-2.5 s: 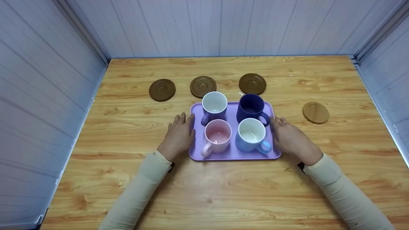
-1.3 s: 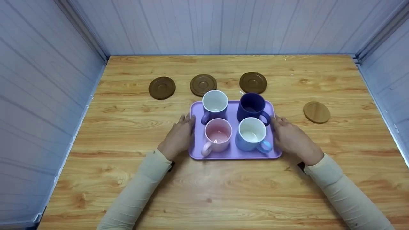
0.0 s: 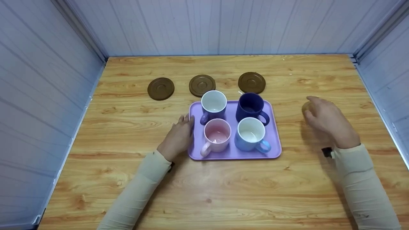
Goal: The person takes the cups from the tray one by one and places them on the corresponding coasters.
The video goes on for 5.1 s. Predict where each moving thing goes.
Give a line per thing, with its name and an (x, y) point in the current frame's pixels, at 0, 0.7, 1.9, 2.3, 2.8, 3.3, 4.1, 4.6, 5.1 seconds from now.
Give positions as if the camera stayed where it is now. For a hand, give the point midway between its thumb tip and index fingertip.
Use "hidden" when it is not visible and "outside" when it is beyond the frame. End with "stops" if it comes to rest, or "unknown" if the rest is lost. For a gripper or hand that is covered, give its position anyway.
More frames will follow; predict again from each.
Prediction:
light wooden coaster: (313, 111) (314, 111) (314, 111) (311, 108) (303, 99) (298, 89) (295, 82) stops
right hand: (305, 103) (306, 105) (305, 106) (302, 103) (295, 94) (290, 86) (287, 77) (288, 77) (297, 65)

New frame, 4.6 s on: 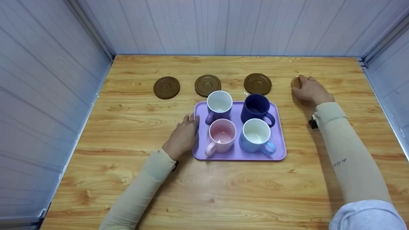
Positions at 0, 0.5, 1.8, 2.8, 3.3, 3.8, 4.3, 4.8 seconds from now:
left hand: (196, 121) (196, 121) (196, 120) (196, 120) (197, 120) (197, 115) (206, 116) (209, 118)
right hand: (294, 79) (305, 68) (277, 121) (274, 126) stops

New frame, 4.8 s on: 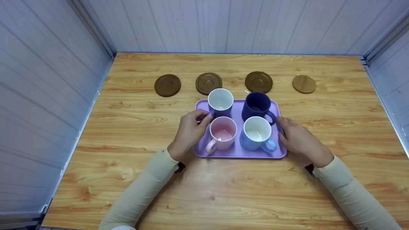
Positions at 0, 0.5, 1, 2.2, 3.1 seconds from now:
purple mug with white interior: (220, 103) (221, 103) (220, 104) (186, 68) (159, 64)
left hand: (210, 115) (209, 115) (207, 114) (174, 81) (155, 76)

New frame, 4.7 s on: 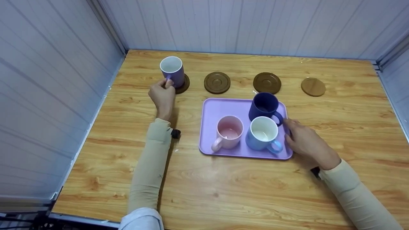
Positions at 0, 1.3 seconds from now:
left hand: (169, 80) (157, 74)

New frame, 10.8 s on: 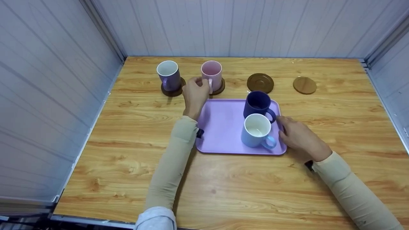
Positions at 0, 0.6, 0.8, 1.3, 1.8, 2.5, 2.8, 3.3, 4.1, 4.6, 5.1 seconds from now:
left hand: (203, 77) (203, 86) (203, 97) (203, 115) (202, 120) (202, 121) (200, 121) stops
right hand: (276, 122) (276, 122) (276, 122) (276, 122) (276, 122) (276, 122) (276, 122) (276, 122) (277, 115) (271, 113) (267, 112)

